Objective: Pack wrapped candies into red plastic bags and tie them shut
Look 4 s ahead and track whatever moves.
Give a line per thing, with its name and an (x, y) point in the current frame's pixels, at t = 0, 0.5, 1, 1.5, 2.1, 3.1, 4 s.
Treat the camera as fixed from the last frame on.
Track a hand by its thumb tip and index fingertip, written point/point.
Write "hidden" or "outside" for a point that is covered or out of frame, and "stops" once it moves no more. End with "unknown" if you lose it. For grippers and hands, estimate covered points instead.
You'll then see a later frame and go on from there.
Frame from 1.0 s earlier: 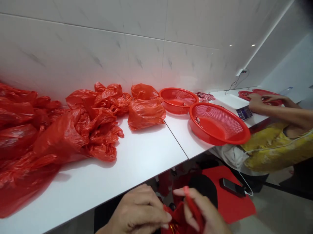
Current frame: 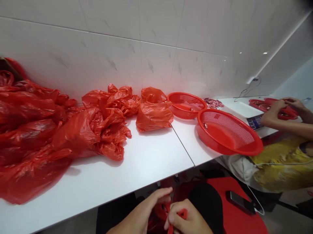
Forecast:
red plastic bag: (164, 218) (157, 223) (156, 207) (158, 224) (165, 211) hidden (161, 215)
left hand: outside/(172, 197) (162, 196)/(169, 214) (150, 208)/(145, 218) (167, 205)/(168, 202) (154, 218)/(155, 222) (164, 216)/(174, 224) (160, 224)/(165, 206)
right hand: (166, 215)/(164, 231) (165, 212)/(157, 206) (186, 199)/(192, 212) (160, 203)/(154, 208) (176, 206)/(173, 187) (154, 212)/(153, 216) (163, 220)/(162, 227)

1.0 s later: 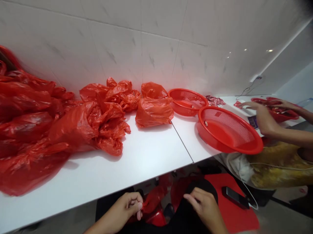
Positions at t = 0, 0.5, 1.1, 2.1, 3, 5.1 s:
red plastic bag: (154, 200) (155, 216) (162, 203) hidden (158, 208) (166, 206)
left hand: (147, 200)/(142, 210) (165, 199)/(165, 196) (152, 210)/(152, 214) (161, 209)/(171, 217) (157, 216)/(163, 200) unknown
right hand: (183, 193)/(189, 205) (158, 196)/(152, 200) (173, 200)/(171, 182) (152, 205)/(151, 208) (160, 213)/(159, 219) (171, 216)/(175, 228)

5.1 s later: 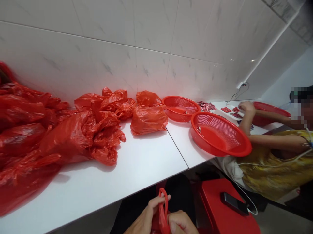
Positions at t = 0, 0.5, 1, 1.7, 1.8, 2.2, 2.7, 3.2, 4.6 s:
red plastic bag: (161, 218) (127, 211) outside (7, 141) stops
bundle of red plastic bags: (82, 138) (82, 138) (82, 138) (87, 137) (86, 141) (100, 148) (94, 146) (92, 142) (88, 136)
red plastic bag: hidden hidden hidden hidden hidden hidden (127, 138) (125, 145) (159, 154)
right hand: (166, 228)/outside (130, 222)/(130, 194) (160, 170)/(158, 169) (160, 169)/(157, 169) (160, 169)/(157, 169) (160, 168)/(158, 167) (126, 136)/(127, 134) (120, 141)/(125, 146) (171, 136)/(168, 138)

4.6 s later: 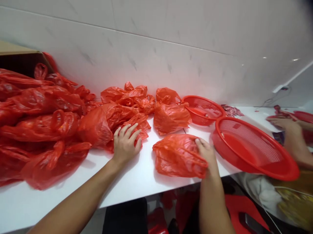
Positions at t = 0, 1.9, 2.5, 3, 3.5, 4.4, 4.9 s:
red plastic bag: (179, 156) (174, 164) (180, 170) (180, 168) (178, 164) (171, 156) (173, 155)
handful of red wrapped candies: hidden hidden (235, 142) hidden hidden (179, 151) (173, 152)
left hand: (139, 139)/(141, 132) (163, 161)/(160, 153) (162, 163)/(161, 155) (163, 162)/(161, 154) (164, 161)/(161, 152) (155, 156)/(154, 159) (151, 149)/(150, 150)

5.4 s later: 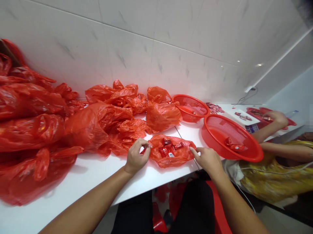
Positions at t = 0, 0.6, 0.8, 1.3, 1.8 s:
red plastic bag: (170, 151) (171, 150) (172, 151) (173, 152) (204, 222)
left hand: (148, 146)/(149, 148) (148, 147)/(149, 149) (149, 147)/(150, 149) (151, 144)/(153, 139) (175, 186)/(178, 188)
right hand: (190, 149)/(195, 155) (195, 146)/(194, 149) (197, 146)/(196, 147) (196, 149)/(195, 152) (237, 181)/(234, 190)

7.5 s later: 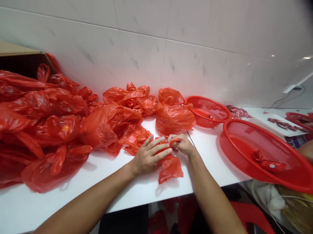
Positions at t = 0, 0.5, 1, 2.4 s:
red plastic bag: (169, 162) (169, 150) (173, 148) (175, 148)
left hand: (162, 158)/(170, 153) (157, 163)/(158, 152) (164, 164)/(162, 139) (159, 157)/(160, 145)
right hand: (172, 144)/(172, 145) (204, 127)/(201, 133) (192, 133)/(191, 127) (190, 163)/(188, 161)

